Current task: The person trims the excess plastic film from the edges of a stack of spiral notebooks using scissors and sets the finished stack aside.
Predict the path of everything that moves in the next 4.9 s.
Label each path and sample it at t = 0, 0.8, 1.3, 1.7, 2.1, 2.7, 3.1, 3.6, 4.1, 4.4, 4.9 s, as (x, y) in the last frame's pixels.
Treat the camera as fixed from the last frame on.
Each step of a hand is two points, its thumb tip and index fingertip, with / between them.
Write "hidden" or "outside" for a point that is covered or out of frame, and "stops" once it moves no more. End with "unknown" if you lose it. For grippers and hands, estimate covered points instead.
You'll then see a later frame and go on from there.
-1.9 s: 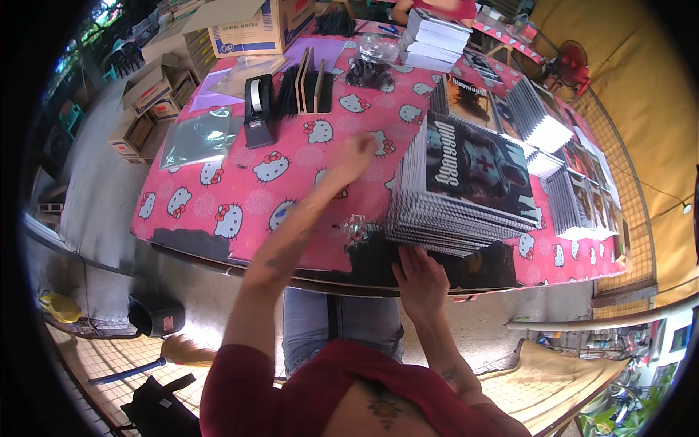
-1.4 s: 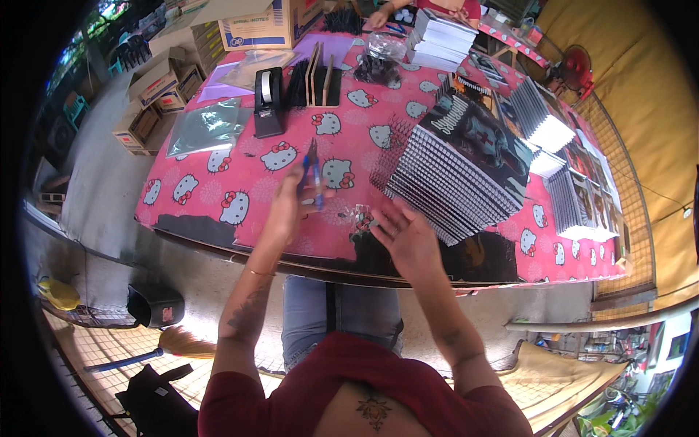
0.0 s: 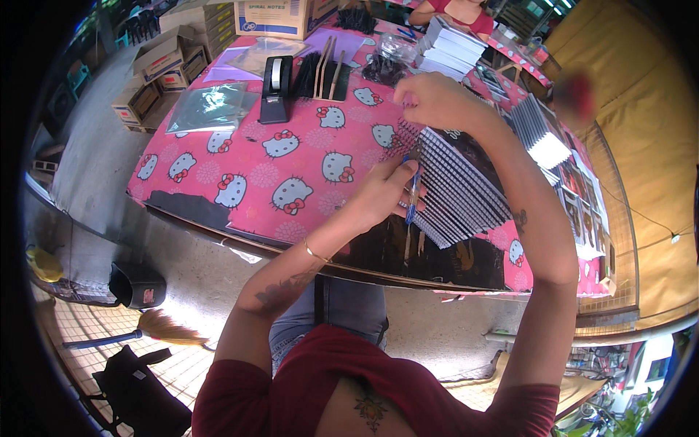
blue-handled cutting pliers: (413, 184) (412, 184) (408, 191) (408, 183) (404, 187) (401, 190) (400, 195) (396, 196) stops
left hand: (414, 160)/(419, 171) (411, 164)/(417, 174) (411, 171)/(413, 180) (409, 166)/(411, 174) (407, 174)/(410, 183) (403, 178)/(406, 186) (404, 184)/(406, 193) (403, 186)/(404, 195) (402, 187)/(403, 194) (399, 180)/(402, 190) (396, 186)/(398, 195)
right hand: (408, 114)/(408, 106) (396, 107)/(396, 98) (396, 114)/(406, 111) (398, 138)/(408, 127) (392, 129)/(404, 124) (387, 132)/(399, 126) (394, 135)/(398, 131) (394, 140)/(392, 138) (388, 143)/(387, 142) (388, 148)/(389, 146) (385, 152)/(386, 150)

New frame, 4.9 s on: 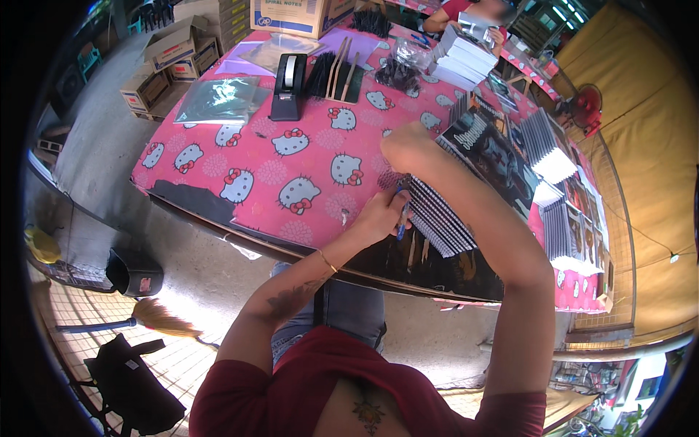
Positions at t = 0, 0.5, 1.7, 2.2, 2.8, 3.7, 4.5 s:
blue-handled cutting pliers: (402, 201) (400, 201) (397, 210) (394, 211) (390, 212) (390, 218) (391, 218)
left hand: (405, 192)/(407, 201) (403, 192)/(405, 202) (399, 201)/(399, 210) (393, 204)/(397, 213) (392, 201)/(394, 211) (390, 204)/(393, 218) (393, 202)/(396, 217)
right hand: (397, 158)/(398, 156) (394, 160)/(392, 157) (395, 171)/(393, 166) (386, 162)/(384, 159) (388, 171)/(386, 168) (387, 178)/(384, 173) (385, 182)/(384, 172)

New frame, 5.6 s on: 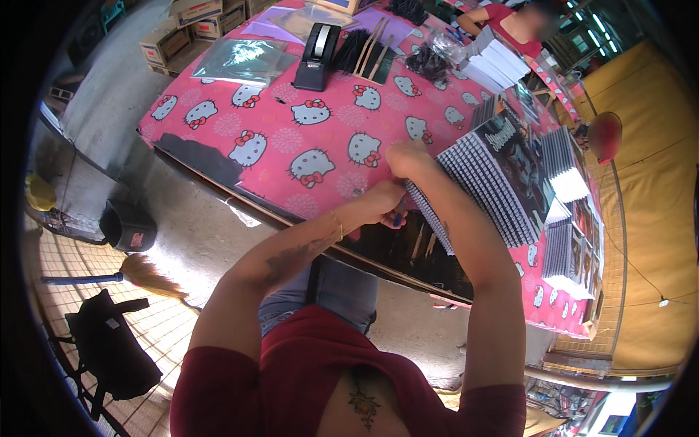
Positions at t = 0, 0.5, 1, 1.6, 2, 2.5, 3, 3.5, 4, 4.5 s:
blue-handled cutting pliers: (399, 205) (338, 123) (347, 148) (339, 135) (439, 172) (435, 164) (434, 167) (431, 166) (432, 171) (423, 170)
bunch of black spiral coil offcuts: hidden outside (450, 28) hidden hidden hidden hidden hidden hidden hidden
left hand: (405, 188)/(403, 200) (342, 129)/(335, 120) (346, 156)/(345, 134) (337, 145)/(336, 127) (428, 156)/(440, 162) (429, 162)/(435, 162) (430, 172)/(428, 155) (432, 169)/(429, 159) (431, 174)/(425, 152) (421, 175)/(417, 160)
right hand: (398, 165)/(396, 161) outside/(467, 5) (458, 33)/(459, 38) (474, 24)/(465, 16) (465, 165)/(458, 134) (467, 165)/(463, 142) stops

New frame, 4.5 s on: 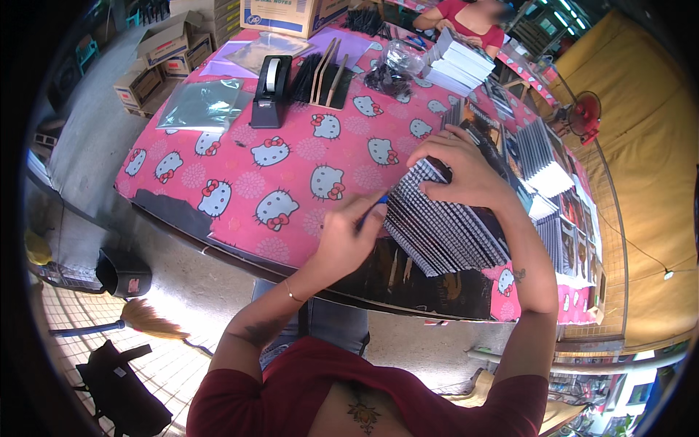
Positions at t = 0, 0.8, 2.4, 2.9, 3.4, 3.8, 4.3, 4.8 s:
blue-handled cutting pliers: (381, 201) (382, 206) (376, 222) (374, 223) (374, 225) (371, 227) (370, 229) (365, 224)
left hand: (379, 208)/(375, 190) (380, 204)/(374, 197) (369, 212)/(377, 218) (369, 215)/(374, 214) (368, 217)/(375, 224) (367, 221)/(370, 218) (361, 220)/(368, 226) (361, 227)/(365, 229)

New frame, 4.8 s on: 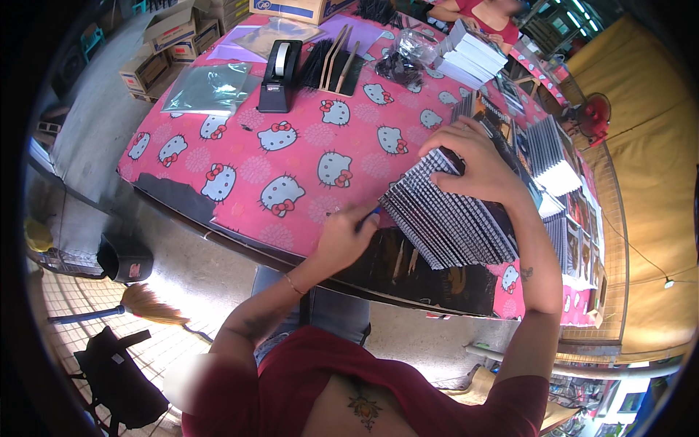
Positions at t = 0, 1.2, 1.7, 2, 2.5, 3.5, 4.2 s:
blue-handled cutting pliers: (372, 213) (368, 224) (366, 225) (365, 213) (369, 213) (363, 226) (369, 213)
left hand: (368, 216)/(371, 218) (360, 209)/(367, 219) (361, 211)/(365, 224) (364, 216)/(360, 214) (370, 215)/(364, 208) (361, 205)/(361, 216) (366, 213)/(358, 210)

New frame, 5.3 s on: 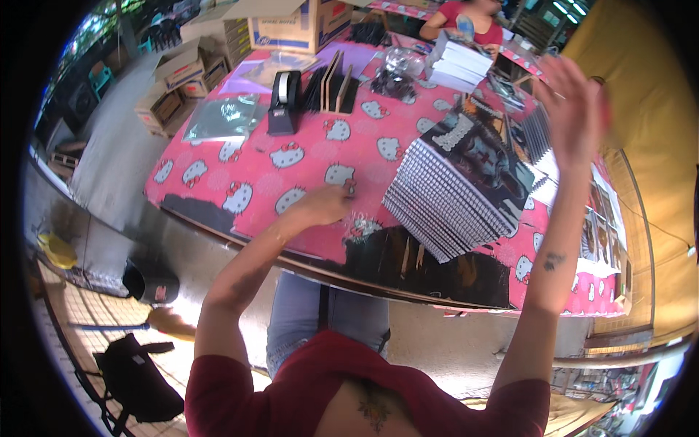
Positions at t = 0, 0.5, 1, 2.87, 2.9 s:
stack of spiral notebooks with dark covers: (461, 184) (465, 186) (415, 124) (401, 79) (401, 79)
blue-handled cutting pliers: (347, 192) (303, 189) (303, 189) (192, 167) (188, 162)
left hand: (350, 207)/(350, 197) (402, 216)/(396, 204) (384, 159)/(368, 155) (181, 158)/(192, 157) (179, 155)/(189, 154)
right hand: (589, 84)/(561, 58) (491, 233)/(474, 223) (450, 163)/(431, 164) (262, 183)/(281, 152) (247, 190)/(264, 158)

